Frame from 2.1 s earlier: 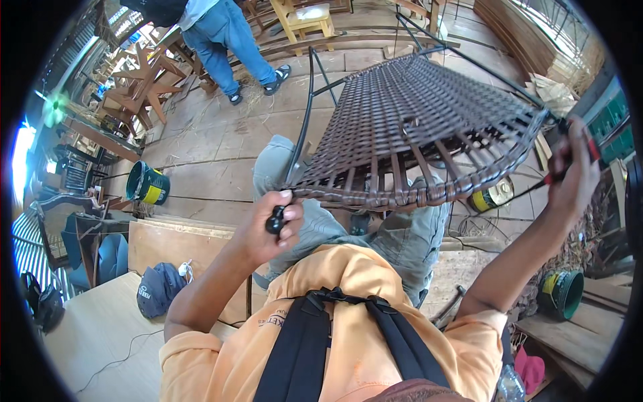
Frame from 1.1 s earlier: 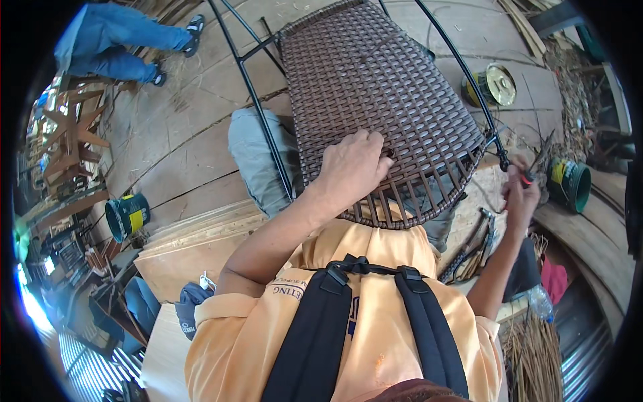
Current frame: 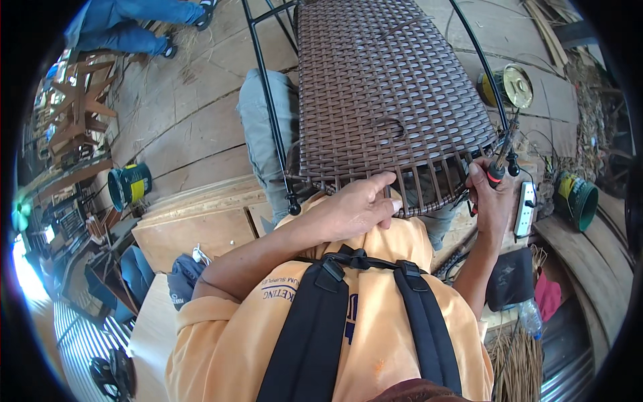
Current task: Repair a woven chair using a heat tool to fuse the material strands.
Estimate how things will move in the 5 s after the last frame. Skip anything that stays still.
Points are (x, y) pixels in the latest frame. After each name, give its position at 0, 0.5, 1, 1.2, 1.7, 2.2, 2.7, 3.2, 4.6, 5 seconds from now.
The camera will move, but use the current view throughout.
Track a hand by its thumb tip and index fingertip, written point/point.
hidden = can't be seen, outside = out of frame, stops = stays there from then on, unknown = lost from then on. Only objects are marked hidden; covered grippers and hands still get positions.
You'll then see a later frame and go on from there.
brown woven chair with black metal frame: (382, 100) (380, 89) (381, 90) (381, 92) (386, 96) (383, 92) (387, 89) (374, 90) stops
red and black soldering iron: (496, 171) (495, 166) (496, 166) (498, 166) (496, 171) (494, 172) (486, 170) (476, 169) (281, 131) (271, 139)
small knife with dark handle: hidden hidden hidden hidden hidden hidden hidden hidden (609, 139) outside
left hand: (394, 200)/(393, 174) (381, 142)/(376, 124) (396, 159)/(382, 131) (403, 163)/(383, 135) (375, 153)/(375, 130) (400, 170)/(385, 141) (374, 92)/(380, 95) (436, 185)/(441, 167) (327, 154)/(334, 147) (309, 160)/(308, 151)
right hand: (472, 165)/(471, 164) (471, 160)/(470, 160) (473, 161)/(470, 159) (474, 158)/(471, 158) (473, 165)/(473, 163) (472, 163)/(471, 160) (474, 161)/(473, 159) (462, 179)/(482, 155) unknown

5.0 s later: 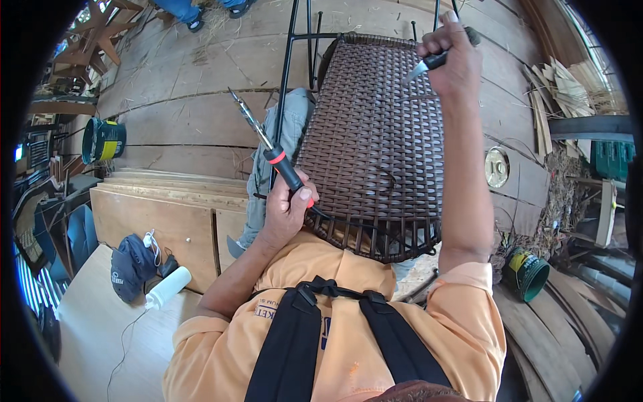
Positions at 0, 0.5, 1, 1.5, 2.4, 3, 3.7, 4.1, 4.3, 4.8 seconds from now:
red and black soldering iron: (275, 156) (274, 152) (273, 153) (276, 148) (278, 147) (284, 145) (291, 141) stops
small knife with dark handle: (436, 60) (415, 79) (417, 85) (431, 104) (439, 108) (430, 98) (416, 95) (432, 155) (422, 168) (410, 176)
right hand: (448, 18)/(442, 24) (425, 42)/(423, 46) (424, 46)/(421, 44) (448, 67)/(445, 64) (457, 72)/(454, 71) (442, 61)/(438, 59) (429, 60)/(425, 58) (455, 117)/(452, 115) (448, 132)/(444, 129) (429, 135)/(424, 130)

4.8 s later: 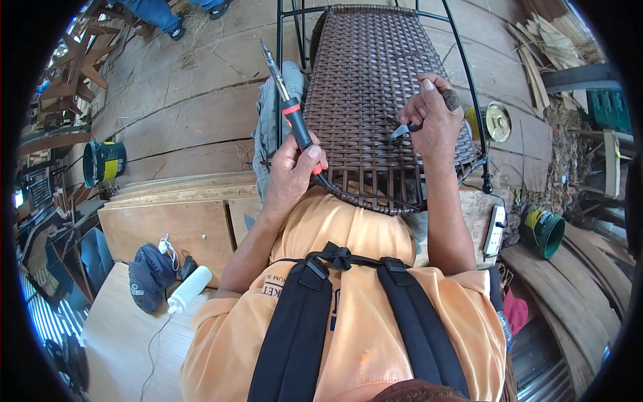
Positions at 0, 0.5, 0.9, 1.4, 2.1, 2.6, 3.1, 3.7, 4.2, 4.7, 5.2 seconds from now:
red and black soldering iron: (291, 108) (290, 107) (296, 112) (296, 117) (286, 122) (284, 124) (270, 133) (268, 137) (267, 140) (270, 145) (275, 140)
small knife with dark handle: (415, 124) (407, 86) (420, 78) (414, 76) (392, 66) (393, 85) (391, 95) (381, 76) (395, 42) (377, 38) (370, 56)
left hand: (317, 145)/(319, 142) (316, 144)/(318, 141) (321, 153)/(321, 148) (322, 157)/(320, 153) (316, 157)/(315, 152) (316, 159)/(313, 155) (307, 166)/(305, 158) (302, 165)/(295, 161) (300, 168)/(293, 167) (301, 170)/(293, 168) (309, 171)/(295, 167)
right hand: (426, 82)/(420, 79) (415, 47)/(410, 45) (428, 42)/(422, 41) (416, 40)/(410, 37) (396, 25)/(394, 28) (401, 38)/(399, 45) (390, 52)/(386, 54) (384, 35)/(382, 38) (401, 7)/(398, 9) (380, 3)/(375, 5) (379, 17)/(376, 20)

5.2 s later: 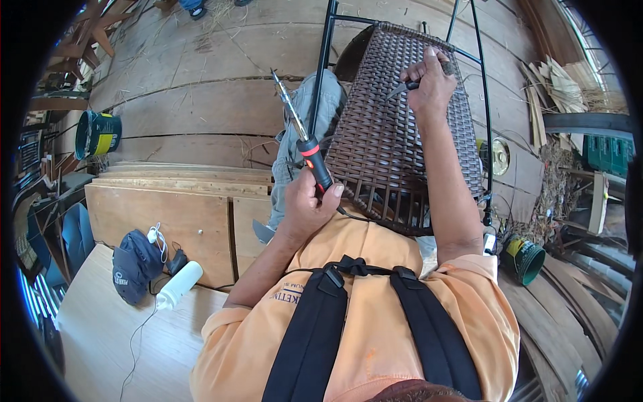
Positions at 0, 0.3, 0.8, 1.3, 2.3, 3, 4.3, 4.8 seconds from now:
red and black soldering iron: (308, 148) (312, 148) (308, 147) (310, 149) (314, 147) (318, 145) (318, 158) (315, 153)
small knife with dark handle: (412, 83) (411, 81) (410, 115) (404, 91) (403, 103) (387, 87) (393, 39) (387, 36)
right hand: (430, 49)/(426, 51) (419, 44)/(415, 44) (423, 75)/(418, 76) (416, 58)/(415, 54) (416, 66)/(414, 66) (393, 49)/(391, 49) (399, 10)/(398, 12) (386, 10)/(386, 7)

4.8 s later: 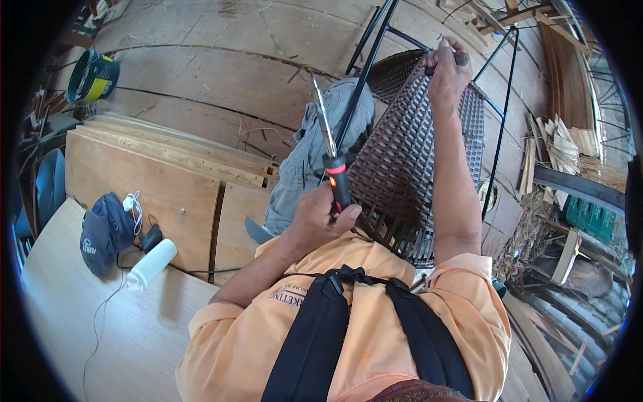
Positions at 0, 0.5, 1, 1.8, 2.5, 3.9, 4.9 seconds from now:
brown woven chair with black metal frame: (417, 156) (417, 156) (417, 156) (409, 148) (403, 142) (416, 154) (416, 154)
red and black soldering iron: (335, 166) (351, 150) (346, 145) (305, 116) (297, 107) (364, 124) (496, 241)
small knife with dark handle: (434, 68) (413, 122) (412, 117) (480, 183) (479, 175) hidden hidden
left hand: (357, 209)/(340, 200) (356, 191)/(349, 182) (357, 190)/(350, 181) (315, 158)/(317, 147) (306, 147)/(303, 137) (365, 171)/(364, 168) (463, 251)/(483, 232)
right hand: (444, 44)/(443, 40) (432, 91)/(431, 90) (431, 82)/(424, 81) (515, 184)/(505, 178) (512, 175)/(502, 172) (452, 256)/(453, 261) (472, 244)/(467, 231)

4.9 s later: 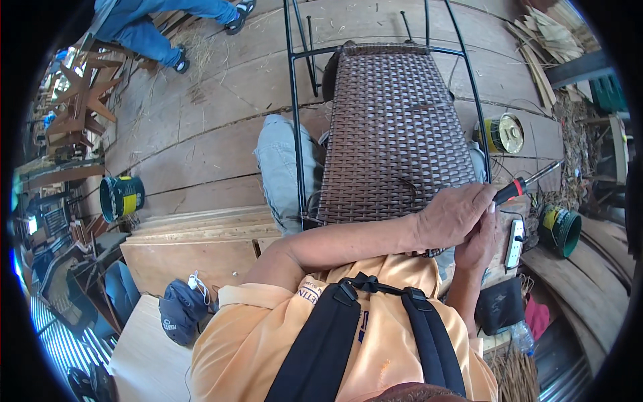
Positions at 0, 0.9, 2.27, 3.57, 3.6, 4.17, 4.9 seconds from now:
brown woven chair with black metal frame: (390, 141) (400, 148) (408, 156) (403, 145) (402, 145) (400, 150) (402, 145)
red and black soldering iron: (515, 188) (550, 153) (613, 213) (507, 146) (505, 145) (506, 146) (505, 122)
left hand: (481, 217)/(493, 187) (425, 107)/(419, 102) (417, 106)/(420, 107) (417, 106)/(417, 108) (417, 106)/(417, 107) (421, 99)/(415, 102) (433, 110)/(433, 109)
right hand: (492, 204)/(482, 191) (543, 169)/(547, 164) (602, 215)/(601, 212) (516, 156)/(519, 143) (514, 156)/(516, 143) (514, 157)/(514, 143) (516, 132)/(515, 117)

